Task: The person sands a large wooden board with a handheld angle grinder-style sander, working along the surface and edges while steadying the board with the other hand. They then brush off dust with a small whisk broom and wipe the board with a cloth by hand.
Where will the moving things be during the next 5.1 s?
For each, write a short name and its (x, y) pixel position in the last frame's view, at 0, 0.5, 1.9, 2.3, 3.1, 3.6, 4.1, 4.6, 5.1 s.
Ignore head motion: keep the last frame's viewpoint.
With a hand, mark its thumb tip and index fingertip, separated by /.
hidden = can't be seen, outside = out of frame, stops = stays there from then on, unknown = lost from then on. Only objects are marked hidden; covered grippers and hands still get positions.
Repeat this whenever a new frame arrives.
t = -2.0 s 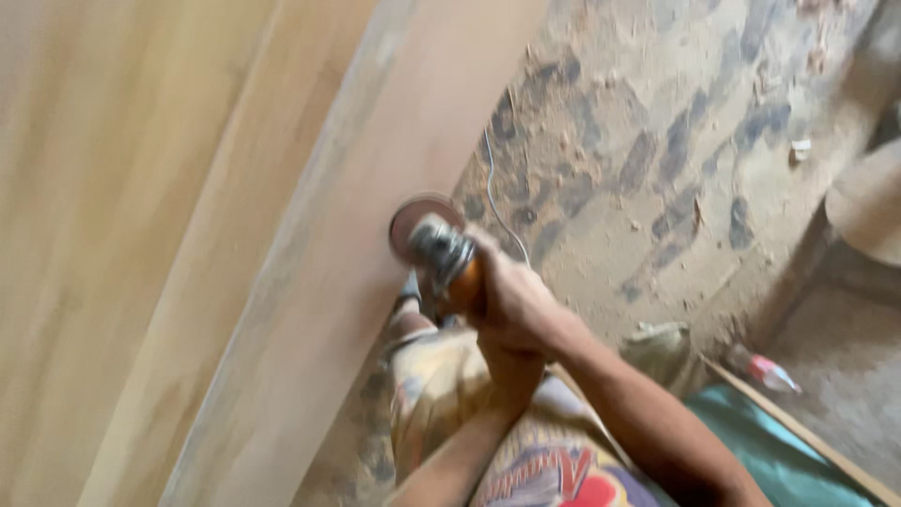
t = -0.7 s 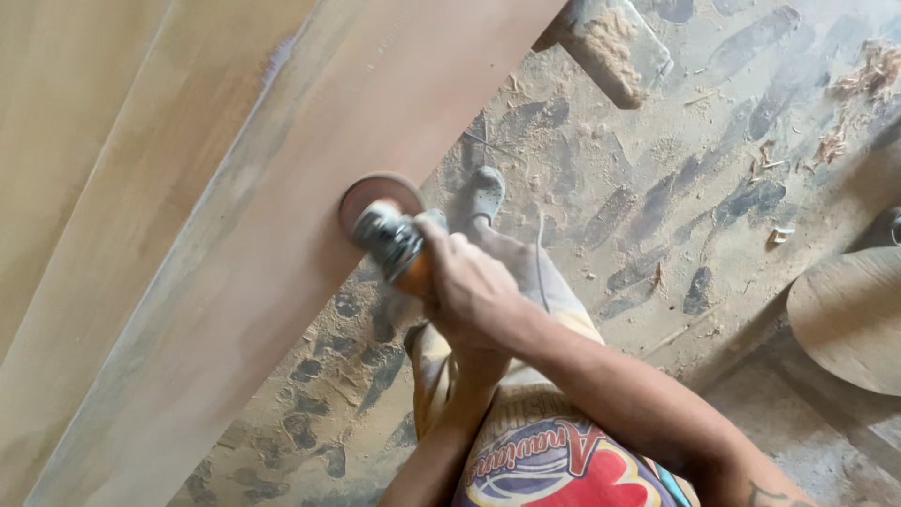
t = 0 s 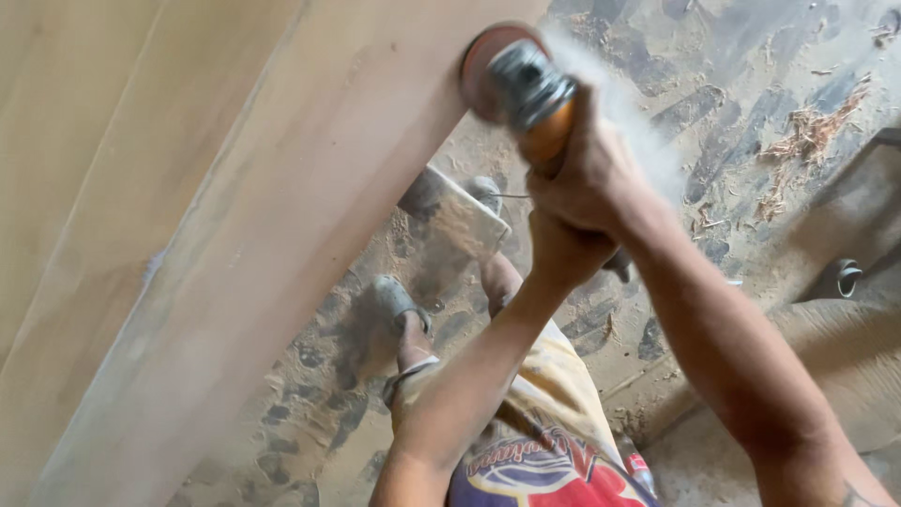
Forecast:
orange angle grinder with sanding disc: (541, 120) (633, 2) (324, 290) (224, 449) (315, 375) outside (254, 466) (199, 500) outside
left hand: (626, 212)/(604, 194) (651, 147)/(625, 138) (399, 351)/(358, 314) (304, 468)/(285, 436) (355, 440)/(338, 400) outside outside/(311, 493) outside outside
right hand: (547, 164)/(569, 73) (595, 60)/outside (332, 318)/(316, 265) (234, 465)/(201, 435) (320, 392)/(312, 353) outside (254, 491)/(226, 468) outside/(186, 490) outside

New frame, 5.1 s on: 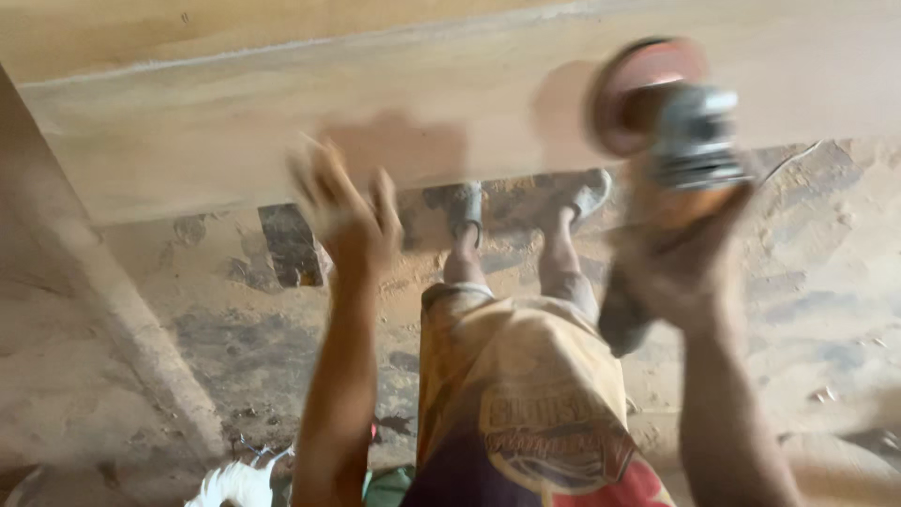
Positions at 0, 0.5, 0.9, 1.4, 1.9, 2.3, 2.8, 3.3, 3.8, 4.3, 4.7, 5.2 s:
orange angle grinder with sanding disc: (681, 197) (827, 310) (776, 281) (704, 297) (707, 292) (713, 258) (828, 320) (827, 419) outside outside outside outside
left hand: (391, 166)/(343, 150) (699, 146)/(697, 57) (461, 123)/(405, 68) (122, 156)/(95, 153) (425, 195)/(406, 128) (164, 117)/(91, 112) (596, 168)/(606, 78) (557, 130)/(557, 52) (886, 90)/outside outside outside outside
right hand: (632, 239)/(714, 180) (775, 317)/(886, 292) (751, 285)/(762, 277) (702, 280)/(707, 292) (690, 248)/(691, 246) (681, 274)/(756, 220) (798, 330)/(885, 306) (815, 410)/(867, 421) outside outside outside outside

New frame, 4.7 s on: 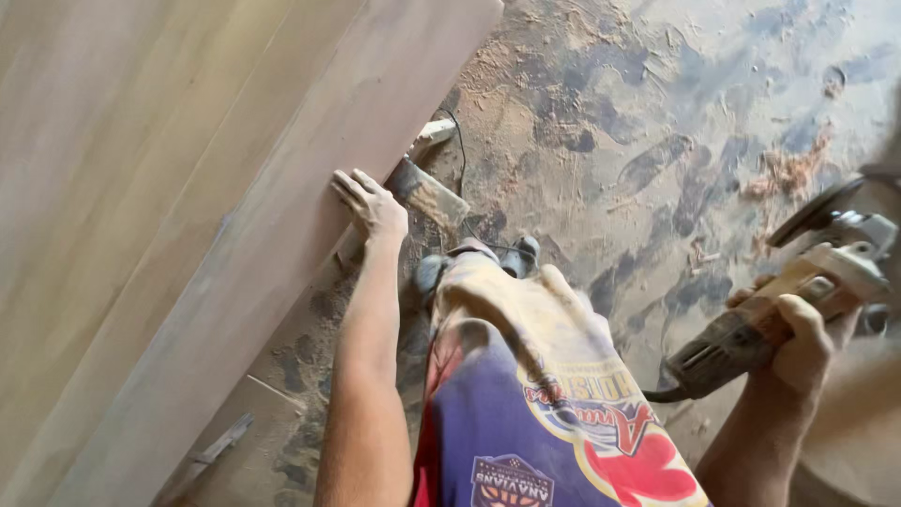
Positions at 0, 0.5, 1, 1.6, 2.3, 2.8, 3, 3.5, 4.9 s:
orange angle grinder with sanding disc: (795, 303) (895, 10) outside outside outside outside outside outside hidden
left hand: (386, 183)/(349, 162) (491, 29)/(429, 6) outside outside/(385, 15) outside outside outside outside outside
right hand: (792, 303)/(832, 265) (898, 9)/outside outside outside outside outside outside outside outside

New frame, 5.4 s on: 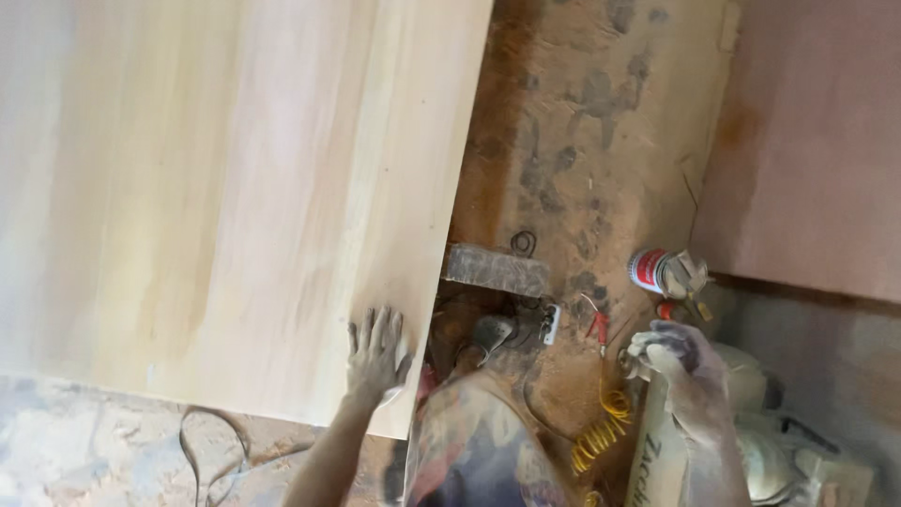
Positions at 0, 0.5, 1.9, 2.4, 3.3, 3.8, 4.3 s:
left hand: (410, 354)/(395, 313) (455, 208)/(410, 203) outside (471, 69)/(465, 69) (447, 144)/(436, 148) (445, 134)/(457, 141) (449, 167)/(460, 214)
right hand: (655, 348)/(654, 325) (754, 173)/(744, 165) outside outside outside outside outside

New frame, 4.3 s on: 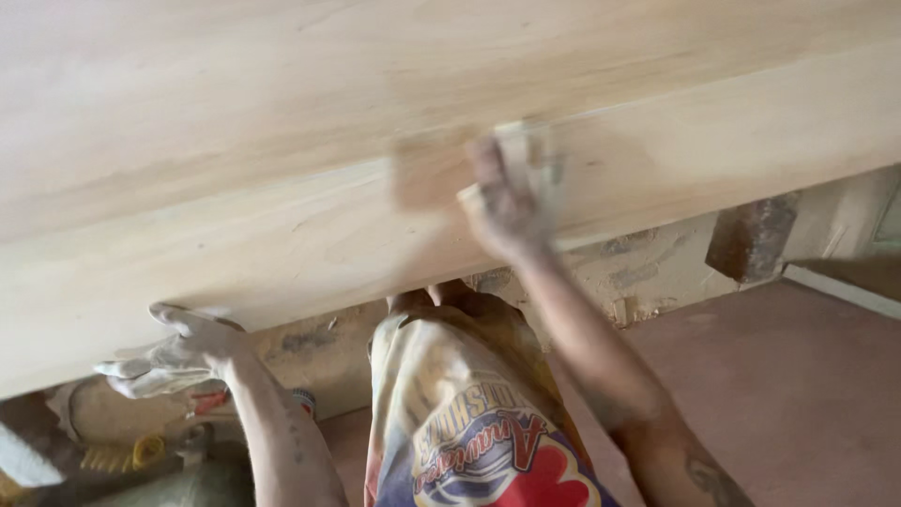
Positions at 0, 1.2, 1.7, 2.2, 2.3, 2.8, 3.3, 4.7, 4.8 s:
left hand: (154, 306)/(98, 352) (431, 163)/(409, 105) (438, 167)/(417, 108) (453, 174)/(440, 121) (411, 164)/(408, 111) outside outside outside outside
right hand: (471, 190)/(479, 141) (608, 172)/(652, 156) (587, 193)/(633, 162) (425, 32)/outside (336, 39)/outside outside outside (344, 61)/(353, 1) (485, 79)/(524, 9)

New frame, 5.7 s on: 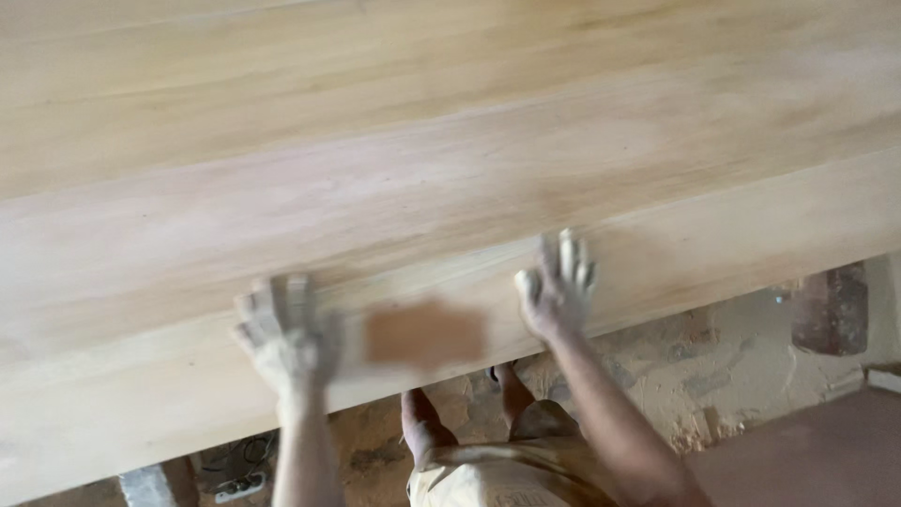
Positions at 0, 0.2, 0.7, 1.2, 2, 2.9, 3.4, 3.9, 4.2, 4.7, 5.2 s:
left hand: (333, 313)/(305, 276) (160, 302)/(94, 292) (177, 243)/(106, 238) (325, 98)/(267, 51) (310, 109)/(258, 69) (306, 107)/(256, 65) (301, 114)/(257, 65) (304, 110)/(259, 66) (303, 102)/(259, 58) (298, 102)/(262, 50) (366, 108)/(331, 97)
right hand: (524, 270)/(545, 235) (549, 218)/(586, 201) (406, 194)/(445, 151) (399, 186)/(421, 139) (440, 27)/outside (407, 89)/(429, 29) (409, 98)/(426, 46) (627, 32)/(669, 13) (465, 74)/(496, 34) (678, 89)/(722, 71) (516, 129)/(544, 83)

